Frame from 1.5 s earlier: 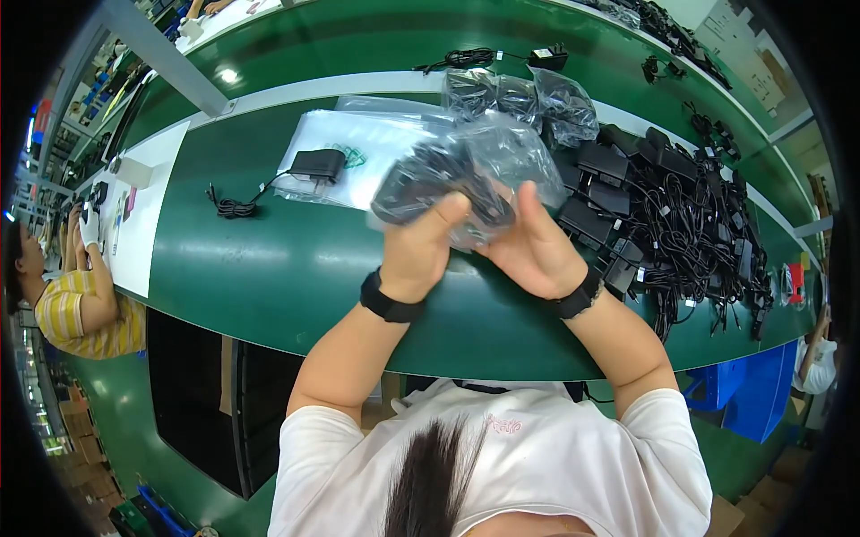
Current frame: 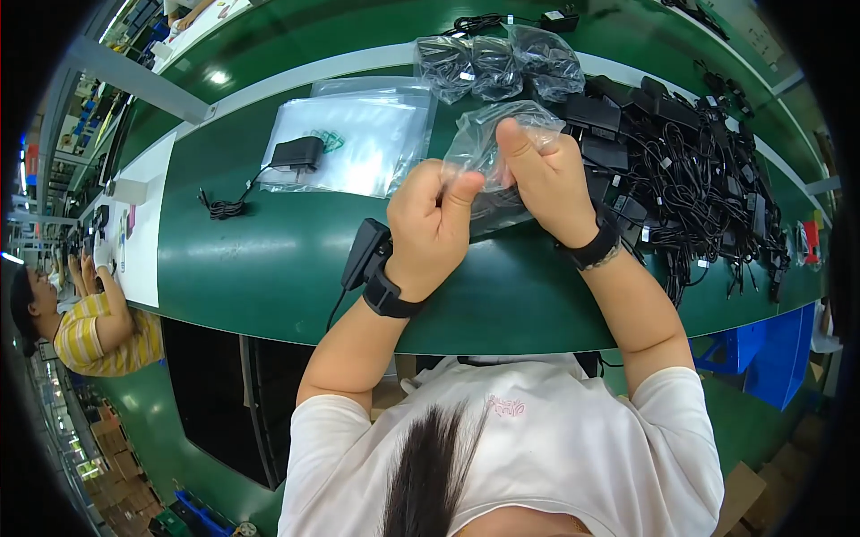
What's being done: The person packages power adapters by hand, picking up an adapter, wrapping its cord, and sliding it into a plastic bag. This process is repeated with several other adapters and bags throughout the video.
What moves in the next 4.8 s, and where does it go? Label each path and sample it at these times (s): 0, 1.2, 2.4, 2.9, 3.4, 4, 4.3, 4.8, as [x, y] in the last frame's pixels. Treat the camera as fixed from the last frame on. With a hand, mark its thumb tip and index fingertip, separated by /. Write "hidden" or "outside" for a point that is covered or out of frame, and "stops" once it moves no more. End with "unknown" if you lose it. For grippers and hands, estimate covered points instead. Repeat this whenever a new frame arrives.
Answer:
black power adapter in clear bag: [497, 175] [479, 210] [445, 197] [469, 58] [470, 45] [465, 54] stops
left hand: [479, 178]/[466, 184] [433, 170]/[434, 160] [398, 137]/[424, 145] [362, 134]/[322, 119] [387, 150]/[350, 123] [437, 175]/[419, 134] [442, 181]/[432, 137] [450, 198]/[439, 142]
right hand: [502, 128]/[505, 173] [597, 84]/[574, 106] [472, 226]/[458, 193] [485, 76]/[458, 53] [463, 91]/[445, 49] [548, 178]/[536, 157] [524, 167]/[520, 151] unknown

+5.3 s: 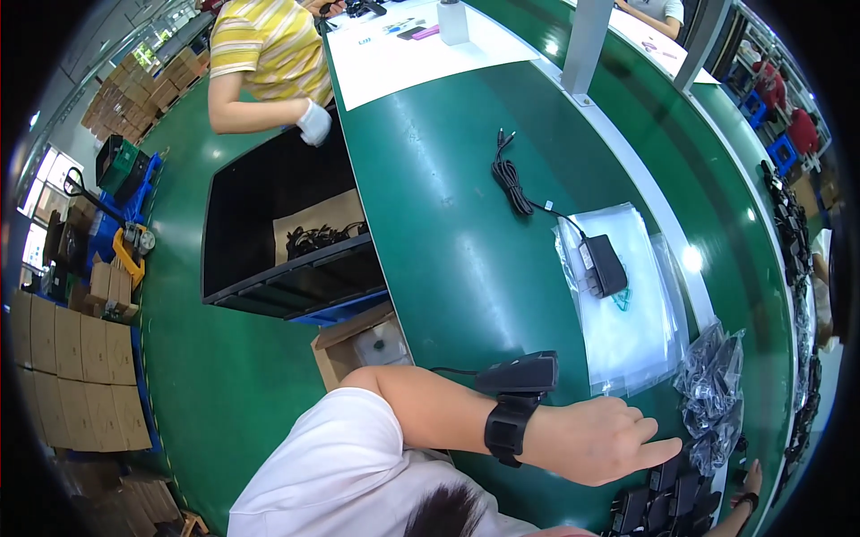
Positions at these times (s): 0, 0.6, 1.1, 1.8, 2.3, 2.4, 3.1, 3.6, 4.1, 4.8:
black power adapter with cord: hidden hidden hidden [638, 378] [617, 397] [609, 392] [606, 396] [606, 382] [590, 292] [593, 385]
left hand: [627, 457]/[675, 438] [627, 453]/[673, 437] [621, 513]/[677, 457] [675, 328]/[681, 337] [651, 406]/[660, 393] [651, 417]/[664, 402] [643, 425]/[655, 402] [627, 446]/[646, 403] [646, 387]/[661, 335] [622, 452]/[644, 417]

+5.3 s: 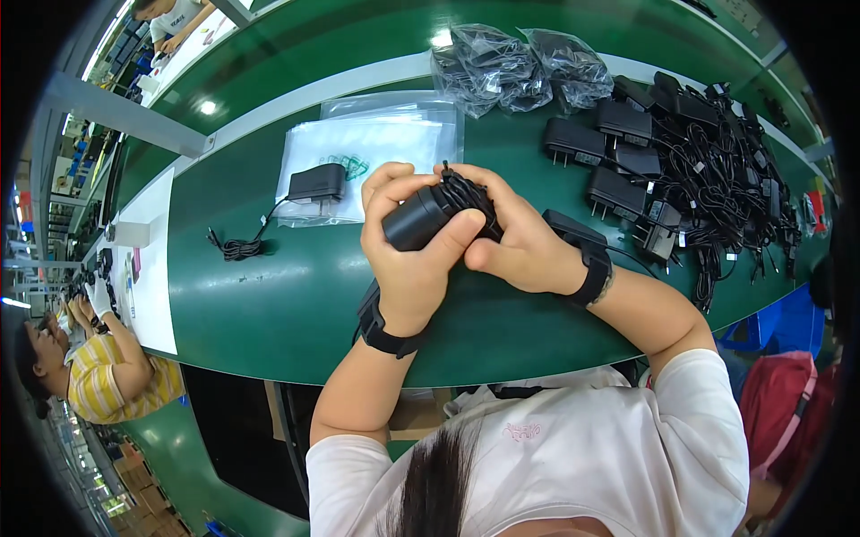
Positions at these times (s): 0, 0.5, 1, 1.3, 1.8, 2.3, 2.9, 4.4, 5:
black power adapter with cord: [427, 215] [561, 212] [565, 230] [559, 254] [563, 244] [639, 180] [569, 221] [566, 210] [566, 207]
clear plastic bag: hidden hidden [393, 135] [386, 136] [376, 151] [516, 172] [514, 184] [527, 159] [556, 147]
left hand: [471, 213]/[430, 182] [441, 177]/[405, 136] [399, 170]/[387, 176] [382, 169]/[364, 179] [319, 137]/[319, 148] [559, 218]/[518, 224] [527, 193]/[508, 207] [561, 256]/[549, 247] [560, 247]/[537, 225]
right hand: [475, 247]/[443, 171] [558, 249]/[565, 178] [566, 259]/[570, 198] [562, 279]/[568, 223] [563, 271]/[569, 210] [658, 171]/[628, 167] [575, 239]/[591, 178] [555, 225]/[536, 164] [561, 234]/[574, 138]

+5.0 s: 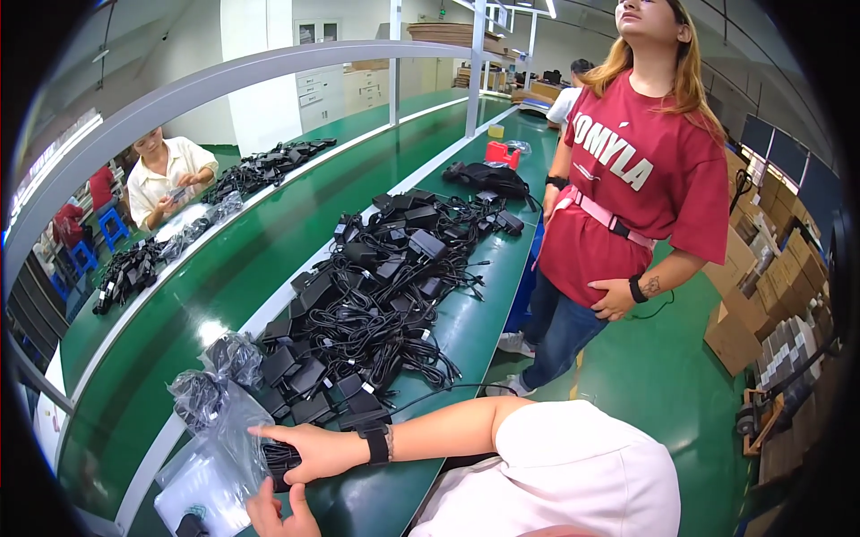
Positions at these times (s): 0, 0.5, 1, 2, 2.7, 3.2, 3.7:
clear plastic bag: [242, 440] [250, 446] [259, 447] [240, 458] [237, 442] [259, 442] [247, 462]
right hand: [293, 475]/[249, 422] [296, 490]/[257, 438] [289, 473]/[270, 435] [289, 475]/[264, 425] [291, 468]/[271, 423] [293, 466]/[271, 414] [286, 474]/[263, 437]

